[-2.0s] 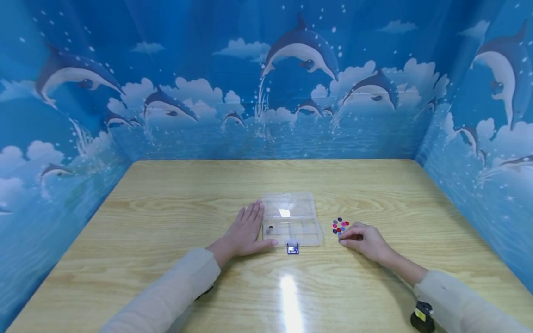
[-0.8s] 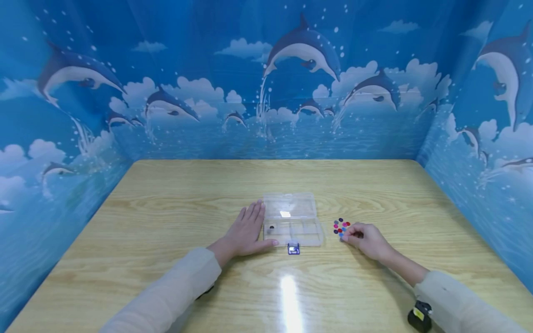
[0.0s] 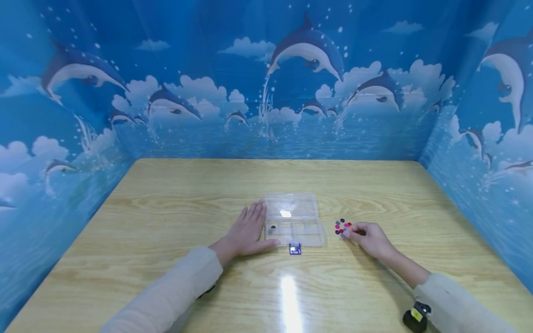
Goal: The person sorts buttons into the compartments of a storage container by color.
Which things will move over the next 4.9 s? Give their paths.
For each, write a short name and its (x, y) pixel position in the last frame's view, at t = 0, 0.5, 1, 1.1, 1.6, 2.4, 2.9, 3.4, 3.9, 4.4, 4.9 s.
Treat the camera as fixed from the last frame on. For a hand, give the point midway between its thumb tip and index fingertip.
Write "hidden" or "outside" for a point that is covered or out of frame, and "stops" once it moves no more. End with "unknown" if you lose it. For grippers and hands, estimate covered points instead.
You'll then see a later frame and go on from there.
gray button: (342, 235) (341, 230) (335, 226) (333, 225) (329, 221) (318, 219) (308, 217) (300, 218) (291, 218) (286, 220) (285, 225)
right hand: (346, 235) (344, 230) (337, 226) (336, 225) (332, 222) (321, 219) (312, 217) (302, 217) (294, 218) (288, 220) (287, 223)

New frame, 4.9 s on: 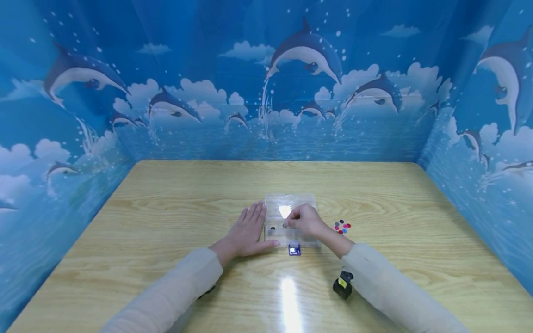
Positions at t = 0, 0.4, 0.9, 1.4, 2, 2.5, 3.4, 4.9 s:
right hand: (286, 225) (286, 221) (293, 211) (301, 211) (313, 210) (322, 211) (336, 214) (337, 220)

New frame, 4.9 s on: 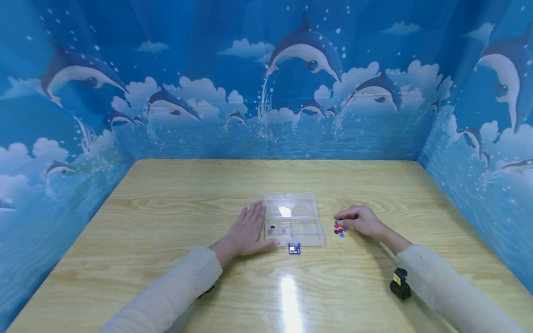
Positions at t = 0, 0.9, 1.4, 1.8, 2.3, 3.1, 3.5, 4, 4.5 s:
gray button: (336, 222) (337, 222) (339, 223) (339, 223) (340, 222) (337, 219) (335, 217) (332, 214) (327, 213)

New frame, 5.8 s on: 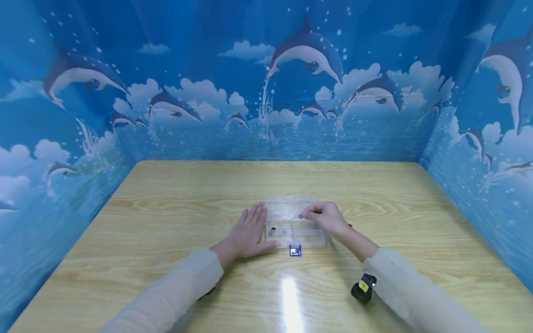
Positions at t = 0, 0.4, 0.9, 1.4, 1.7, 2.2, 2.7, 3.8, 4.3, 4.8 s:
gray button: (301, 216) (292, 219) (286, 223) stops
right hand: (303, 215) (294, 217) (288, 222) (287, 224) (286, 225) (286, 222) (292, 217) (307, 215) (317, 215) (325, 216)

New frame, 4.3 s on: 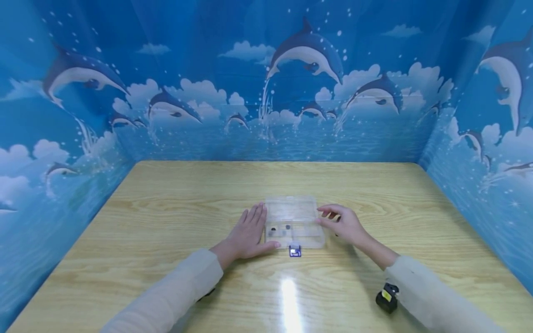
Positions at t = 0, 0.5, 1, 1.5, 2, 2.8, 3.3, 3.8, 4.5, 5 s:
right hand: (317, 215) (325, 217) (331, 220) (336, 227) (337, 232) (337, 233) (336, 234) (339, 236) (342, 232) (343, 231)

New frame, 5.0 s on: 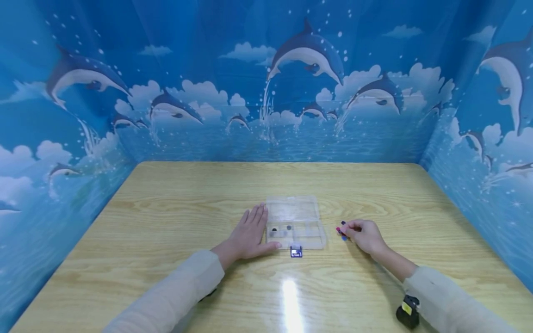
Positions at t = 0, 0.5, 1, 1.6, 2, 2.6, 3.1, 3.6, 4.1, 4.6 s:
dark navy button: (340, 233) (339, 230) (335, 225) (329, 222) (323, 221) (313, 218) (303, 220) (302, 225) (301, 229) (301, 229)
right hand: (344, 231) (342, 229) (338, 226) (332, 222) (327, 220) (316, 217) (307, 219) stops

